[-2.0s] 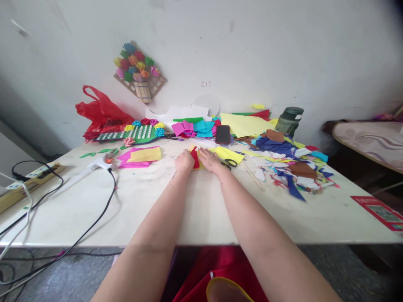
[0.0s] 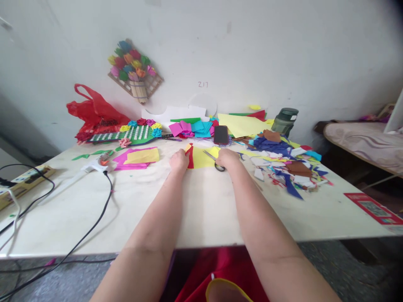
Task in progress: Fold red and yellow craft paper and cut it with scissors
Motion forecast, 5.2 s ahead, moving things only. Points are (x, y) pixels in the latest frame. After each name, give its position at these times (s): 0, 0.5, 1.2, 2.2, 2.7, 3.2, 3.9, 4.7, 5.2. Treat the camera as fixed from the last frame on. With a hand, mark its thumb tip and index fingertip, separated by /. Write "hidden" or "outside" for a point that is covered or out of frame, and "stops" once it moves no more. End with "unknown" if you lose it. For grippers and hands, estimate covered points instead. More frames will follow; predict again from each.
red craft paper: (190, 157) (189, 156) (185, 155) (183, 152) (182, 151) (180, 148) (178, 147) stops
yellow craft paper: (205, 157) (205, 157) (198, 154) (198, 148) (199, 149) (200, 149) (199, 147) stops
black-handled scissors: (217, 162) (215, 160) (206, 153) (205, 151) (205, 157) (210, 165) (198, 162) (190, 162) (189, 163)
left hand: (189, 153)/(184, 155) (188, 153)/(184, 155) (182, 150)/(178, 153) (180, 149)/(179, 151) (180, 149)/(179, 151) (179, 147)/(177, 149) stops
right hand: (217, 162)/(219, 157) (217, 163)/(217, 158) (204, 155)/(206, 154) (202, 150)/(205, 151) (204, 154)/(206, 159) (209, 162)/(209, 172) (199, 156)/(197, 167) (195, 154)/(192, 164) (193, 157)/(193, 165)

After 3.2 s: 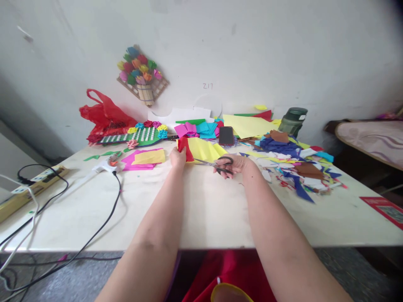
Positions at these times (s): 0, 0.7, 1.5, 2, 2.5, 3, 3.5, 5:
black-handled scissors: (218, 165) (207, 162) (202, 160) (202, 162) stops
right hand: (215, 163)/(215, 173) (205, 157)/(202, 168) (201, 155)/(198, 165) (199, 157)/(199, 166) (198, 156)/(198, 165) stops

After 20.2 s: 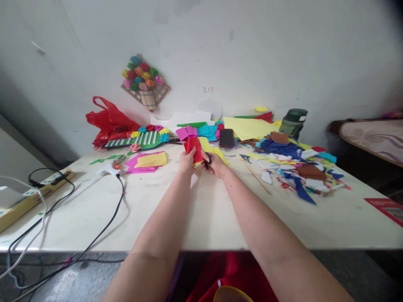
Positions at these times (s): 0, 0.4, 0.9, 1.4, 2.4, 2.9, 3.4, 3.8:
black-handled scissors: (206, 160) (206, 160) (208, 158) (207, 159) (211, 153) (207, 152) stops
right hand: (201, 151)/(202, 160) (201, 152)/(203, 160) (205, 149)/(204, 158) (204, 151)/(203, 159) (202, 153)/(208, 149) (201, 156)/(204, 150) unknown

